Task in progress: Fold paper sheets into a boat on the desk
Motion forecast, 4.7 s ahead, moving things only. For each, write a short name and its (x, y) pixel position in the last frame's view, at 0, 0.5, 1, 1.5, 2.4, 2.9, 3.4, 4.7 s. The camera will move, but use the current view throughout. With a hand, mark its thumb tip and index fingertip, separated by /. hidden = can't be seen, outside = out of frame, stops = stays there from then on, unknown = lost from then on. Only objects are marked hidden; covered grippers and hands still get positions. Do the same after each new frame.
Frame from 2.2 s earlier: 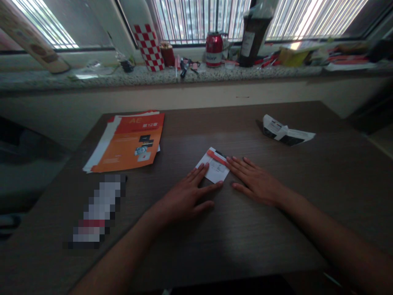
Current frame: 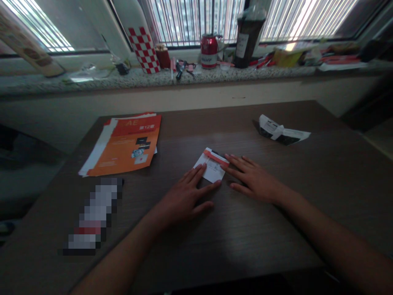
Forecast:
left hand: (212, 205)/(221, 183) (210, 200)/(218, 183) (210, 201)/(218, 183) (210, 201)/(219, 184) (208, 195)/(217, 186) (200, 180)/(199, 173) (211, 191)/(215, 172) (207, 187)/(209, 174)
right hand: (231, 187)/(221, 167) (229, 190)/(218, 172) (229, 190)/(218, 174) (229, 190)/(218, 174) (229, 187)/(220, 166) (229, 194)/(219, 178) (229, 201)/(215, 181) (228, 185)/(220, 177)

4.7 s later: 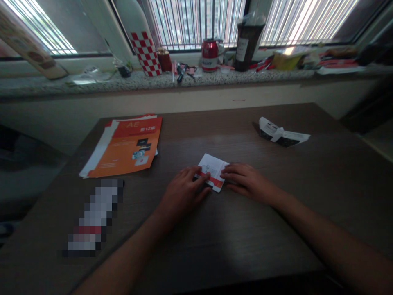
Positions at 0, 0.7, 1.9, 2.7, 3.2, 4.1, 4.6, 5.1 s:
folded printed paper sheet: (213, 172) (214, 173) (215, 178) (215, 178) (214, 178) (217, 182) (218, 183) (218, 186)
left hand: (207, 189)/(209, 176) (207, 190)/(211, 178) (203, 184)/(206, 180) (200, 179)/(201, 179) (200, 175)/(200, 175) (204, 177)/(204, 173) (208, 171)/(210, 167) (210, 173)/(210, 170)
right hand: (229, 186)/(220, 179) (228, 184)/(220, 177) (227, 178)/(224, 177) (224, 169)/(224, 170) (214, 165)/(217, 159) (218, 167)/(221, 160) (225, 168)/(223, 164) (226, 169)/(225, 170)

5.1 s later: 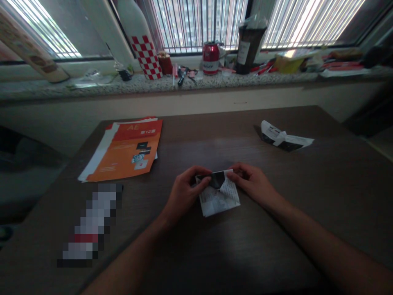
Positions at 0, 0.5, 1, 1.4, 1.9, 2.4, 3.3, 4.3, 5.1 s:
left hand: (210, 178)/(211, 175) (203, 175)/(203, 173) (204, 175)/(202, 173) (203, 174)/(202, 172) (203, 174)/(201, 177) (205, 176)/(205, 173) (206, 179)/(207, 176) (217, 204)/(222, 185) (220, 207)/(222, 186)

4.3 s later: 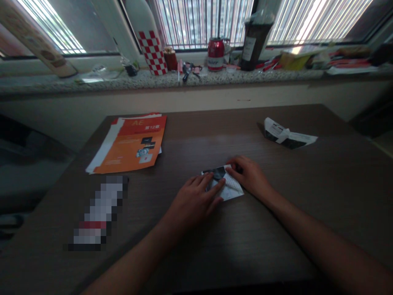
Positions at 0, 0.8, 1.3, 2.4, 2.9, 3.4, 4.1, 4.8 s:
left hand: (219, 198)/(224, 180) (222, 201)/(225, 181) (222, 200)/(225, 181) (226, 204)/(230, 185) (232, 209)/(236, 189) (232, 208)/(237, 188) (224, 195)/(227, 180) (220, 192)/(223, 178)

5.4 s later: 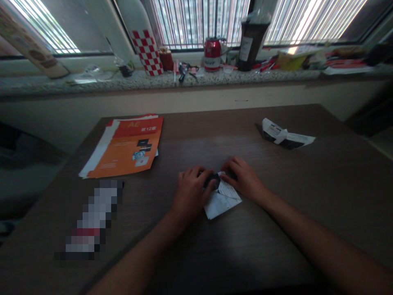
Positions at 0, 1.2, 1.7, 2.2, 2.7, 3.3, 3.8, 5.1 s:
folded printed paper sheet: (220, 194) (216, 186) (218, 184) (218, 186) (215, 187) stops
left hand: (213, 181)/(214, 173) (208, 173)/(210, 166) (206, 171)/(207, 168) (206, 172)/(208, 167) (206, 172)/(208, 169) (204, 172)/(207, 171) stops
right hand: (222, 176)/(223, 172) (224, 174)/(226, 172) (229, 167)/(224, 170) (229, 167)/(226, 171) (227, 170)/(225, 169) (225, 172)/(224, 172) (224, 172)/(223, 173) (227, 187)/(215, 177)

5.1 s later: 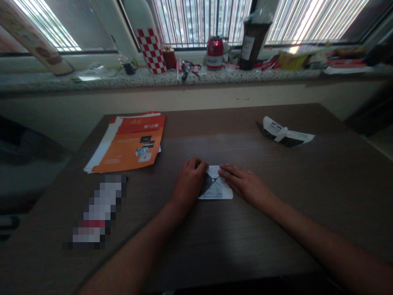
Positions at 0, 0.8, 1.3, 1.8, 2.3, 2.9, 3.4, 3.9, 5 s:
left hand: (204, 169)/(208, 170) (214, 198)/(218, 179) (213, 197)/(219, 179) (214, 198)/(218, 178) (204, 210)/(211, 187) (204, 212)/(210, 187) (204, 211)/(210, 187) (204, 210)/(210, 188) (205, 172)/(204, 167)
right hand: (227, 183)/(216, 173) (227, 190)/(218, 171) (228, 185)/(222, 166) (225, 195)/(216, 174) (224, 194)/(215, 173) (224, 193)/(216, 171) (224, 194)/(216, 171) (224, 194)/(215, 172) (222, 182)/(215, 173)

